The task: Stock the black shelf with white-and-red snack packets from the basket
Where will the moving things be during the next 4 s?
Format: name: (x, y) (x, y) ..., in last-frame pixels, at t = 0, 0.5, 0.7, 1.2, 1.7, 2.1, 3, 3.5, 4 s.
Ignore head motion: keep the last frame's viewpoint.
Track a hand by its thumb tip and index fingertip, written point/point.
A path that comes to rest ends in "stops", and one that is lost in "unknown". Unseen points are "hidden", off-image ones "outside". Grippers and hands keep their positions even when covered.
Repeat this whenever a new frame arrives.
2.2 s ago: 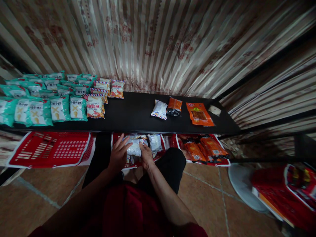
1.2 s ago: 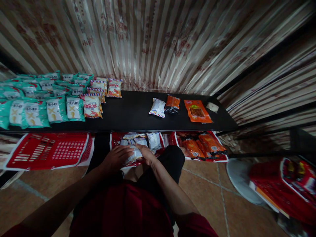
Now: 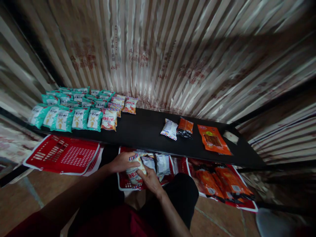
white-and-red snack packet: (135, 168) (135, 163) (135, 162) (136, 155) (132, 153) (130, 151) (129, 137) (130, 127) (131, 118)
left hand: (139, 163)/(137, 162) (134, 153)/(134, 149) (133, 152)/(133, 147) (135, 155)/(135, 152) (130, 152)/(131, 150) (128, 149)/(128, 148) (126, 138)/(125, 133) (126, 129)/(125, 125) (129, 132)/(129, 125)
right hand: (138, 170)/(135, 169) (140, 162)/(135, 162) (140, 160)/(135, 160) (141, 154)/(135, 155) (137, 154)/(133, 152) (133, 156)/(131, 154) (131, 140)/(131, 140) (131, 132)/(131, 131) (133, 124)/(133, 123)

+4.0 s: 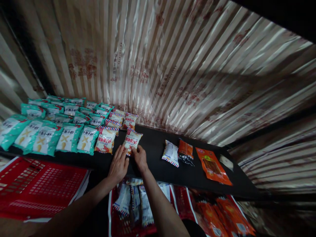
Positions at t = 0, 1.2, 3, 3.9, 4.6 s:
white-and-red snack packet: (131, 142) (127, 129) (126, 132) stops
left hand: (127, 159)/(128, 149) (127, 147)/(128, 140) (136, 173)/(140, 167) (134, 213)/(139, 207) (132, 190)/(131, 183)

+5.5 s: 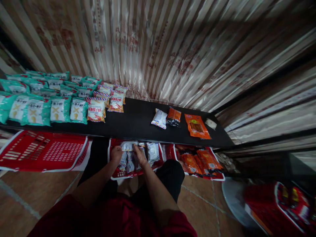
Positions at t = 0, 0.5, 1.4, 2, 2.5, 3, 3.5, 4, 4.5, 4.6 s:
white-and-red snack packet: (128, 147) (127, 151) (128, 157) (126, 156) (126, 157) (126, 158) (126, 162) stops
right hand: (135, 145)/(132, 150) (135, 149)/(134, 151) (134, 155)/(135, 155) (134, 153)/(132, 156) (133, 153)/(132, 156) (130, 153)/(129, 156) (130, 153)/(129, 157) (130, 151)/(129, 158) (132, 152)/(137, 146) (132, 153)/(132, 147)

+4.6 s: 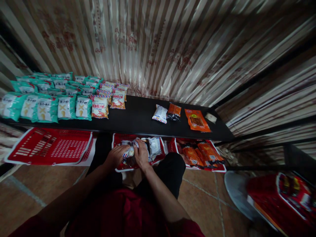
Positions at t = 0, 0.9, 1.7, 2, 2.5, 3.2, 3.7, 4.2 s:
white-and-red snack packet: (129, 153) (129, 148) (132, 140) (129, 136) (122, 126) (122, 116) (121, 113) (120, 108)
left hand: (123, 154)/(130, 147) (128, 145)/(129, 140) (130, 139)/(131, 138) (127, 139)/(127, 137) (120, 129)/(120, 127) (117, 125)/(116, 121) (116, 122)/(115, 117) (117, 124)/(117, 116)
right hand: (135, 146)/(135, 140) (132, 147)/(132, 146) (138, 138)/(134, 139) (135, 137)/(131, 137) (126, 128)/(125, 128) (127, 117)/(127, 119) (122, 118)/(125, 117) (122, 114)/(124, 113)

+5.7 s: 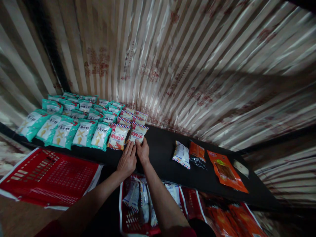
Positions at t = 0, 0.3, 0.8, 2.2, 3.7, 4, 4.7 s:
white-and-red snack packet: hidden hidden hidden hidden (156, 194) (149, 199) (140, 201)
left hand: (134, 156)/(137, 146) (135, 156)/(136, 146) (134, 156)/(136, 145) (141, 181)/(143, 168) (157, 197)/(154, 192) (150, 196)/(148, 194) (139, 194)/(138, 196)
right hand: (137, 141)/(140, 137) (137, 139)/(139, 135) (136, 139)/(138, 134) (164, 186)/(161, 177) (163, 206)/(160, 191) (157, 209)/(152, 192) (150, 210)/(146, 192)

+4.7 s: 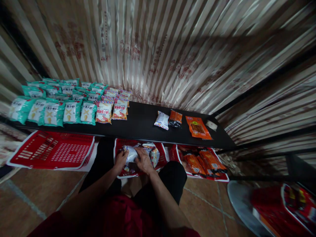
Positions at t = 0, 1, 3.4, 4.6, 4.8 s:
left hand: (129, 150)/(129, 153) (125, 150)/(125, 153) (123, 149)/(124, 150) (126, 143)/(126, 144) (126, 142)/(126, 144)
right hand: (138, 159)/(134, 148) (130, 162)/(131, 149) (132, 158)/(130, 151) (131, 153)/(129, 150) (131, 152)/(129, 149)

